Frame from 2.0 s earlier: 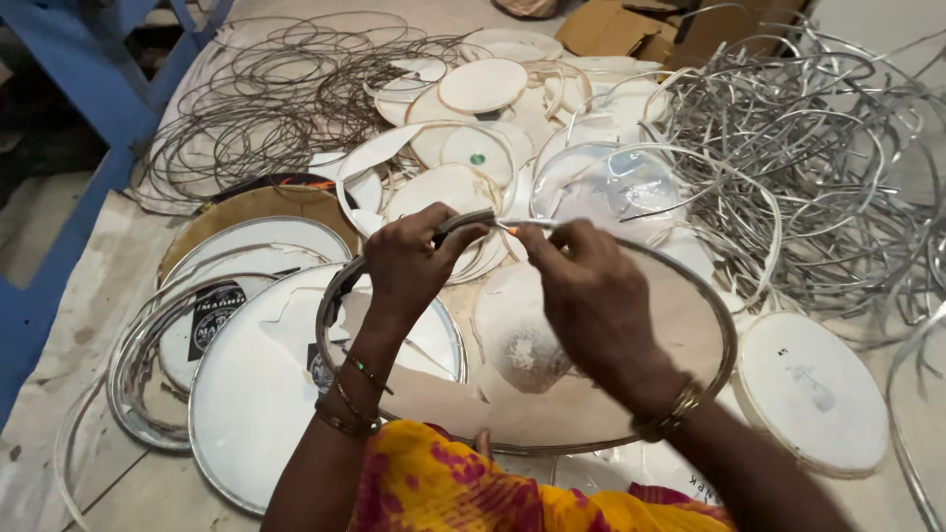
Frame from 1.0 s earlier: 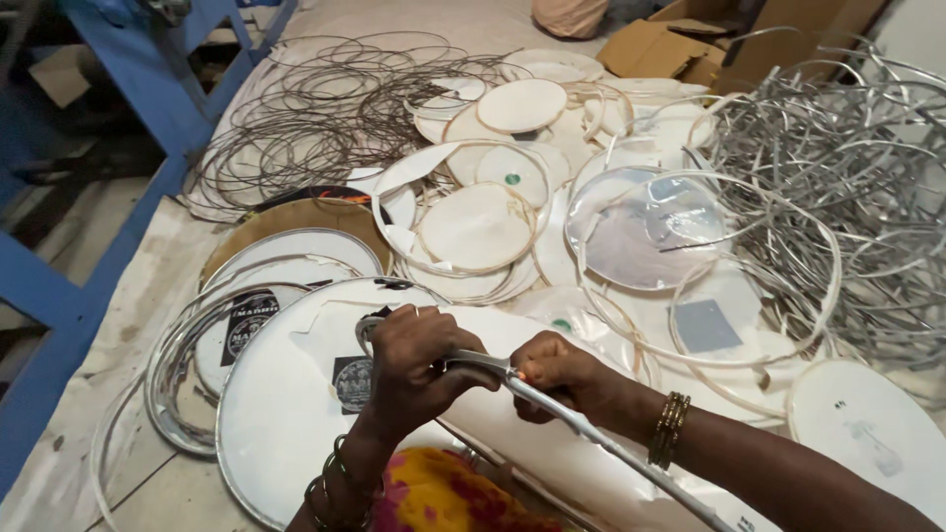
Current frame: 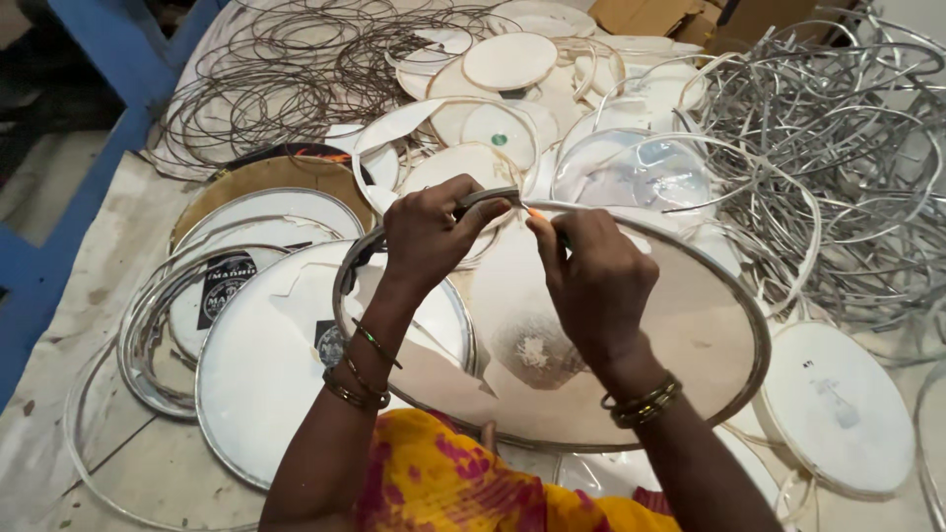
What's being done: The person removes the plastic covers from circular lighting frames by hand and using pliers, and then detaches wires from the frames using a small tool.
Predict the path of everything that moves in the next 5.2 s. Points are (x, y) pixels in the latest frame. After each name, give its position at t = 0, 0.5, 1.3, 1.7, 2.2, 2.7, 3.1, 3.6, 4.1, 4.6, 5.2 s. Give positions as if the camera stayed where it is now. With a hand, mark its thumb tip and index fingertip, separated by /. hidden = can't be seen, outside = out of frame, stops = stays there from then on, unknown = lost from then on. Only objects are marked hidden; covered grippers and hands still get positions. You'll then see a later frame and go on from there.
large metal-rimmed circular frame with torn plastic cover: (547, 328) (541, 312) (543, 345) (578, 373) (558, 375) (551, 310) (549, 312) (557, 312) (593, 183) (559, 207) (560, 250)
small green and orange screwdriver: (538, 220) (523, 212) (554, 244) (553, 276) (544, 308) (558, 191) (545, 196) (520, 219) (496, 199) (569, 286) (583, 355)
left hand: (507, 204)/(480, 210) (493, 192)/(471, 204) (525, 248)/(491, 250) (523, 293)/(501, 274) (514, 302)/(495, 284) (518, 210)/(481, 212) (506, 198)/(479, 200) (494, 200)/(476, 205) (465, 223)/(457, 218) (535, 348)/(539, 298) (573, 217)/(542, 161)
right hand: (532, 218)/(560, 234) (513, 219)/(528, 226) (562, 259)/(590, 252) (570, 268)/(595, 307) (532, 264)/(537, 316) (578, 205)/(588, 201) (550, 206)/(565, 195) (528, 231)/(527, 222) (511, 201)/(500, 197) (580, 283)/(568, 284) (590, 357)/(577, 347)

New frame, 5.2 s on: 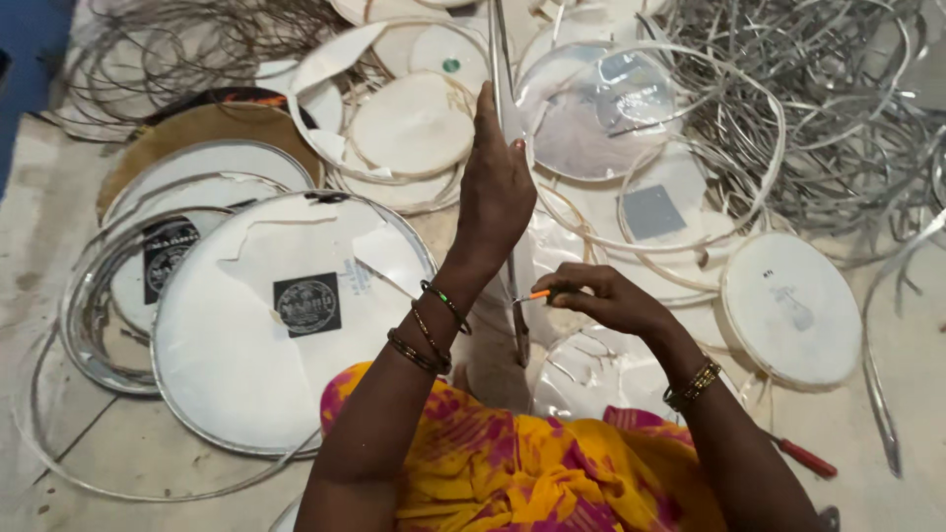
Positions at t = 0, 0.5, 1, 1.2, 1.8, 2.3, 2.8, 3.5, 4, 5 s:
large metal-rimmed circular frame with torn plastic cover: (510, 185) (529, 207) (574, 187) (583, 178) (597, 193) (553, 206) (498, 177) (498, 180) (484, 136) (521, 151)
small green and orange screwdriver: (542, 294) (600, 261) (647, 247) (660, 245) (695, 224) (707, 241) (725, 459) (839, 530) stops
large red-handled pliers: hidden outside outside outside outside outside outside outside outside (842, 402)
left hand: (522, 146)/(480, 83) (537, 138)/(505, 67) (581, 163)/(569, 81) (588, 160)/(583, 74) (620, 165)/(620, 81) (572, 103)/(569, 52) (464, 67)/(460, 50) (550, 94)/(543, 53) (527, 84)/(513, 33) (525, 108)/(489, 46)
right hand: (553, 295)/(539, 287) (590, 259)/(571, 257) (604, 256)/(596, 258) (623, 266)/(607, 266) (633, 245)/(633, 251) (711, 271)/(708, 271) (732, 482)/(729, 477) outside outside (841, 404)/(824, 389)

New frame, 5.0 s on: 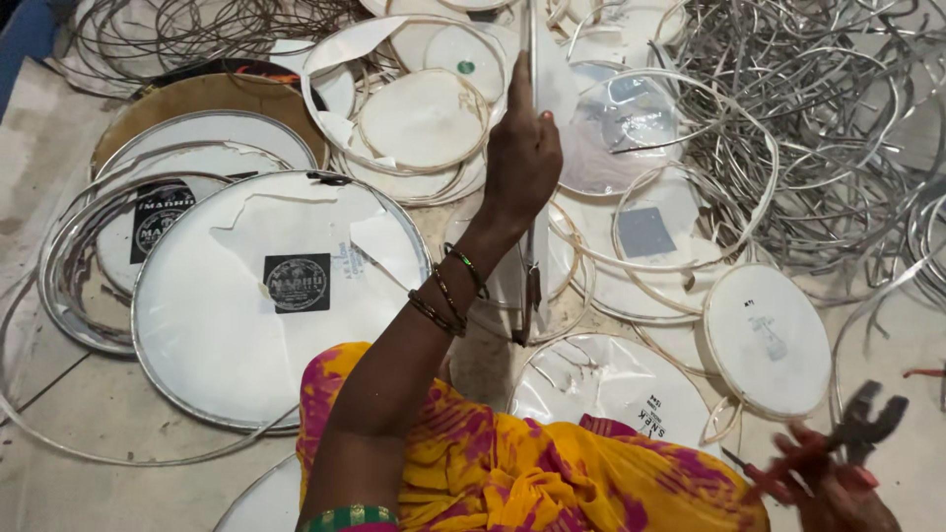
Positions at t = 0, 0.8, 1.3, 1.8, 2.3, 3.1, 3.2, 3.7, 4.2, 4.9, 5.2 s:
large metal-rimmed circular frame with torn plastic cover: (535, 163) (505, 146) (504, 143) (518, 154) (519, 148) (549, 156) (546, 156) (517, 155) (507, 154) (513, 140) (508, 119)
large red-handled pliers: (831, 443) (524, 341) (513, 318) (524, 355) (553, 362) (521, 411) (520, 406) (519, 362) (524, 323) (527, 304) (547, 294)
left hand: (544, 120)/(514, 54) (524, 178)/(492, 116) (527, 186)/(493, 121) (527, 180)/(501, 123) (520, 141)/(498, 93) (519, 154)/(512, 92) (518, 149)/(514, 88) (497, 107)/(487, 49) (485, 88)/(465, 33) (500, 88)/(464, 36) (508, 121)/(469, 90)
right hand: (825, 443)/(808, 427) (579, 407)/(544, 400) (569, 386)/(554, 402) (539, 397)/(500, 370) (543, 377)/(502, 345) (501, 447)/(462, 383) (499, 446)/(459, 383) (503, 398)/(458, 358) (514, 370)/(468, 315) (519, 343)/(477, 292) (527, 304)/(509, 303)

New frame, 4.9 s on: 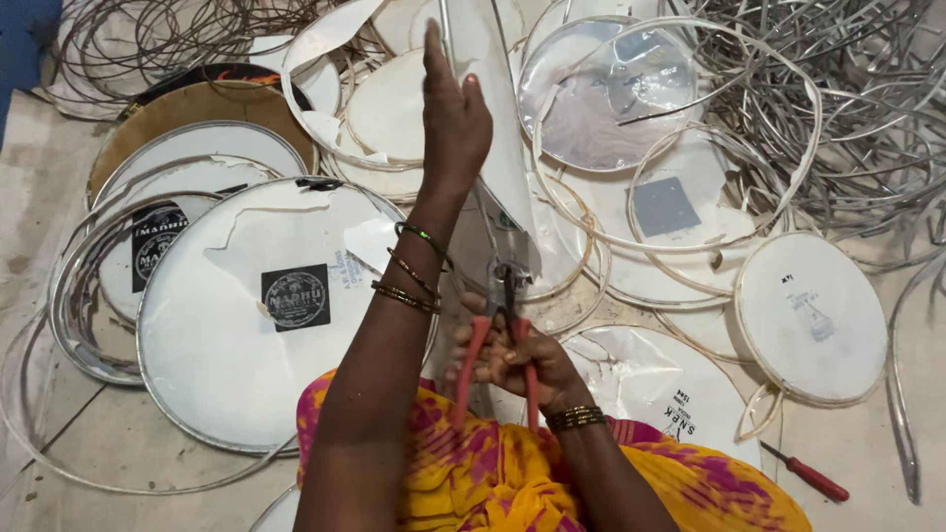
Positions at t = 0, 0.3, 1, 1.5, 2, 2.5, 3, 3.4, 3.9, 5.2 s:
large metal-rimmed circular frame with torn plastic cover: (492, 133) (480, 113) (485, 112) (515, 117) (501, 111) (494, 104) (568, 110) (615, 98) (552, 137) (644, 99)
large red-handled pliers: (500, 332) (518, 323) (504, 380) (490, 366) (502, 335) (518, 323) (556, 363) (550, 361) (504, 359) (587, 332)
left hand: (471, 77)/(423, 23) (481, 115)/(433, 85) (435, 64)/(414, 40) (483, 79)/(458, 45) (487, 135)/(451, 102) (483, 107)/(451, 75) (567, 25)/outside (616, 115)/(577, 77) (534, 115)/(551, 93) (660, 75)/(641, 61)
right hand: (512, 357)/(466, 302) (519, 314)/(499, 314) (494, 380)/(477, 366) (480, 389)/(461, 333) (498, 338)/(480, 293) (510, 311)/(491, 308) (543, 358)/(527, 345) (544, 369)/(527, 337) (488, 366)/(474, 327) (580, 329)/(574, 314)

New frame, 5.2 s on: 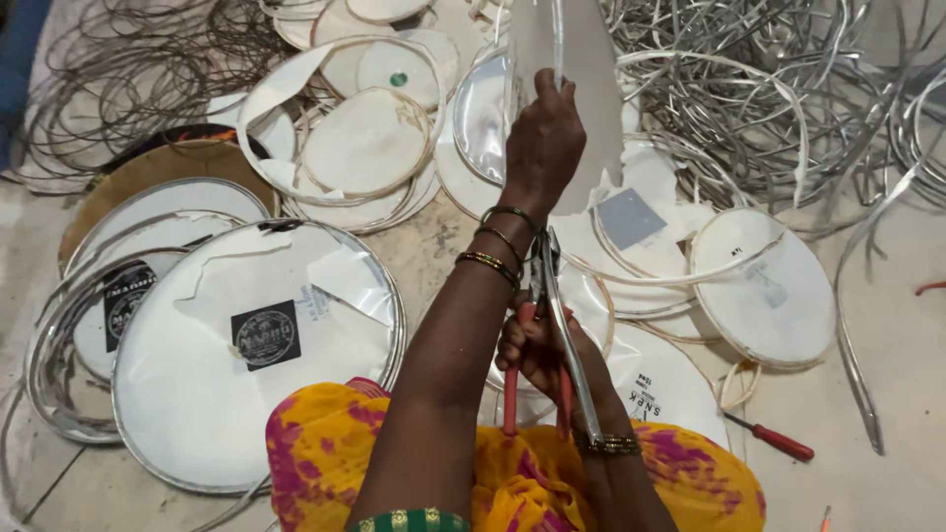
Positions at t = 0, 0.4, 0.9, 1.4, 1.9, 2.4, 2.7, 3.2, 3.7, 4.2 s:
large metal-rimmed circular frame with torn plastic cover: (562, 111) (552, 112) (516, 133) (481, 180) (417, 194) (412, 212) (414, 214) (394, 208) (403, 199) (393, 168)
large red-handled pliers: (537, 325) (593, 334) (686, 333) (671, 300) (696, 319) hidden hidden hidden hidden hidden
black strip of tape: hidden hidden (658, 256) (682, 230) (563, 110) (507, 157) (506, 163) (541, 158) (518, 195) (531, 299)
left hand: (570, 90)/(554, 79) (604, 118)/(578, 91) (644, 179)/(636, 129) (572, 172)/(513, 129) (441, 130)/(375, 145) (391, 154)/(319, 165) (390, 157)/(316, 169) (405, 146)/(329, 162) (389, 133)/(314, 152) (356, 102)/(319, 122)
right hand: (528, 323)/(523, 311) (604, 323)/(559, 309) (703, 325)/(663, 307) (668, 306)/(648, 284) (688, 335)/(696, 326) (728, 435)/(745, 436) (715, 339)/(719, 326) (520, 169)/(522, 151) (503, 220)/(502, 207) (542, 312)/(536, 303)

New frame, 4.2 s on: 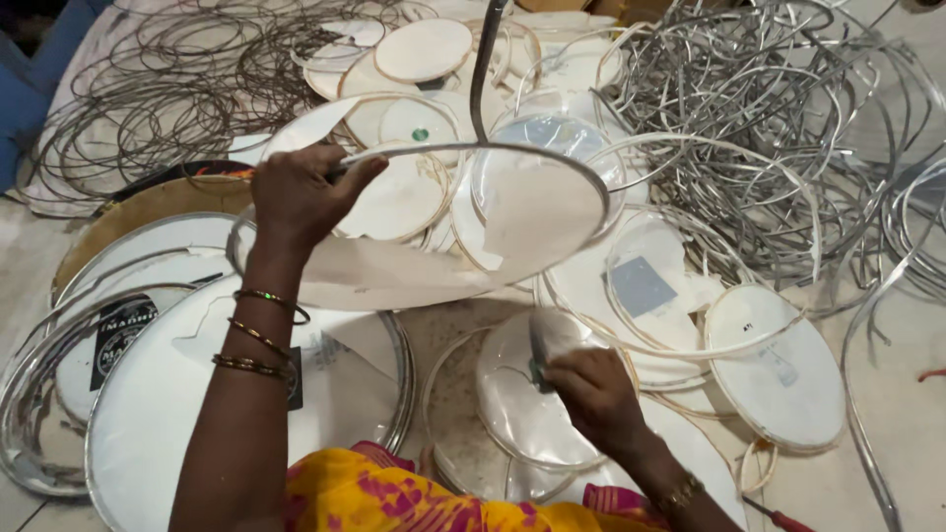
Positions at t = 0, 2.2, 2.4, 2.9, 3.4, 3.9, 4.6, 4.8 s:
large metal-rimmed circular frame with torn plastic cover: (421, 226) hidden hidden hidden hidden (501, 239) (472, 237) (470, 234)
large red-handled pliers: hidden outside outside outside outside outside (747, 495) (693, 495)
black strip of tape: (538, 355) (755, 470) stops
right hand: (558, 375)/(554, 365) outside outside/(602, 509) outside outside outside (713, 491)/(695, 452) (669, 497)/(643, 460)

